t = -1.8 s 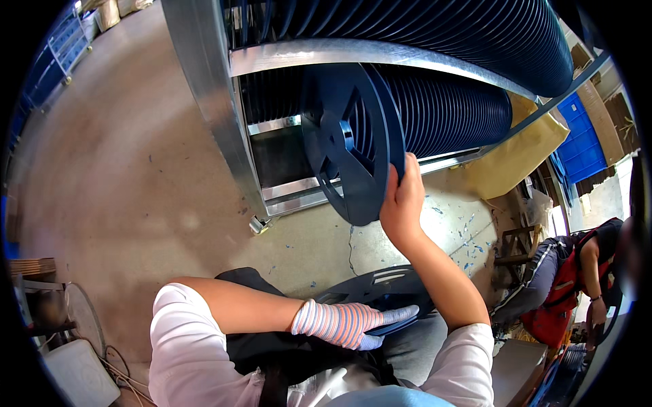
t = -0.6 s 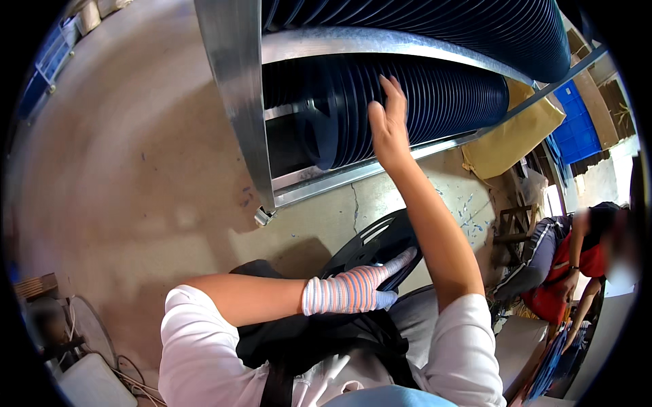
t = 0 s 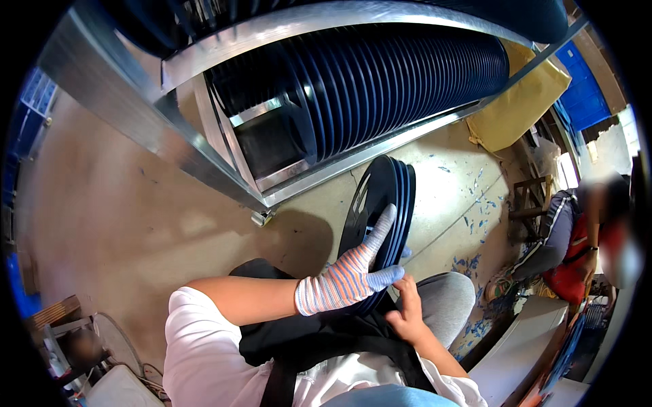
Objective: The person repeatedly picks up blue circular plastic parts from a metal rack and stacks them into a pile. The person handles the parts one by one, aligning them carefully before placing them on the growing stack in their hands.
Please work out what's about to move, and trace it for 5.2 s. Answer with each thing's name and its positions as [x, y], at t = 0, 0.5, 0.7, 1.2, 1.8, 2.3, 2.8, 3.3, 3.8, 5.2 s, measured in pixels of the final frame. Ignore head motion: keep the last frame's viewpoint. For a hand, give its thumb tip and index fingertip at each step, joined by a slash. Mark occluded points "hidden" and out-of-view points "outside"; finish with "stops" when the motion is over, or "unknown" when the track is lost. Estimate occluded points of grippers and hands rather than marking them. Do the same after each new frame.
blue plastic reel: [401, 226] [406, 216] [412, 217] [496, 199] [510, 187] [441, 178] [331, 134] [296, 107] [291, 112] [291, 112]
blue plastic reel: [375, 229] [395, 212] [406, 213] [404, 223] [399, 272] [351, 287] [337, 287] [321, 286] [369, 266] [370, 274]
left hand: [399, 273]/[393, 207] [413, 258]/[394, 195] [417, 255]/[397, 190] [387, 270]/[397, 212] [370, 300]/[416, 301] [359, 321]/[409, 322] [360, 331]/[395, 334] [349, 335]/[366, 335] [373, 285]/[398, 254] [385, 309]/[406, 293]
right hand: [385, 310]/[392, 276] [392, 280]/[407, 244] [408, 262]/[420, 233] [521, 254]/[525, 243] [530, 248]/[533, 237] [507, 224]/[502, 208] [381, 152]/[385, 131] [307, 101]/[311, 70] [466, 187]/[469, 175] [538, 306]/[530, 290]

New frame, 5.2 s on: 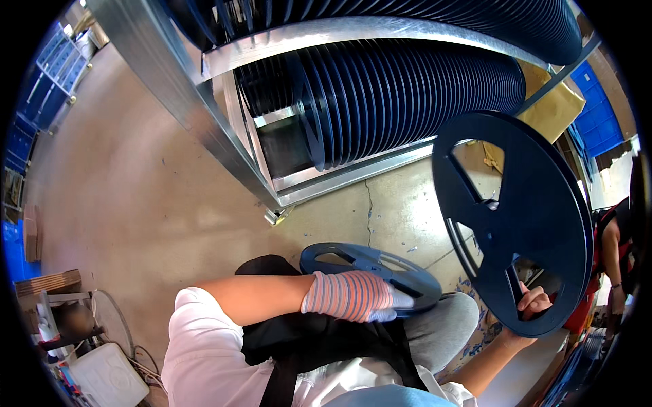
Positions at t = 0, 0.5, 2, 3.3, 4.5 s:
blue plastic reel: [507, 226] [343, 160] hidden [332, 120] [332, 120]
blue plastic reel: [372, 277] [353, 286] [318, 212] [284, 119] [289, 111]
left hand: [383, 313]/[405, 299] [375, 328]/[382, 321] [197, 303]/[203, 239] [286, 105]/[273, 84] [295, 107]/[284, 101]
right hand: [535, 319]/[529, 302] [435, 198]/[418, 189] [441, 186]/[438, 178] [427, 190]/[422, 185] [423, 191]/[418, 186]

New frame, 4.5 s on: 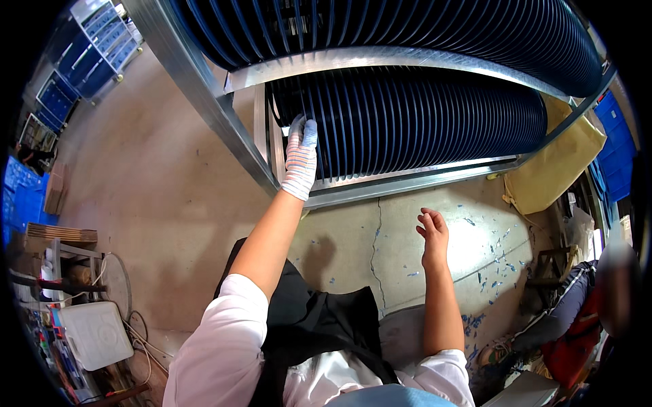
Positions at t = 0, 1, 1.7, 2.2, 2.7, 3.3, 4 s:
blue plastic reel: [309, 124] [285, 223] [386, 218] [339, 216] [319, 171] [303, 146] [308, 138]
left hand: [312, 121]/[307, 115] [173, 263]/[215, 240] [284, 221]/[299, 214] [351, 253]/[316, 201] [321, 189]/[308, 169] [306, 149]/[304, 135] [291, 134]/[299, 129]
right hand: [426, 215]/[423, 210] [376, 239]/[353, 238] [468, 249]/[456, 242] [371, 278]/[375, 252] [339, 252]/[338, 230] [344, 246]/[343, 229] [334, 254]/[334, 238]

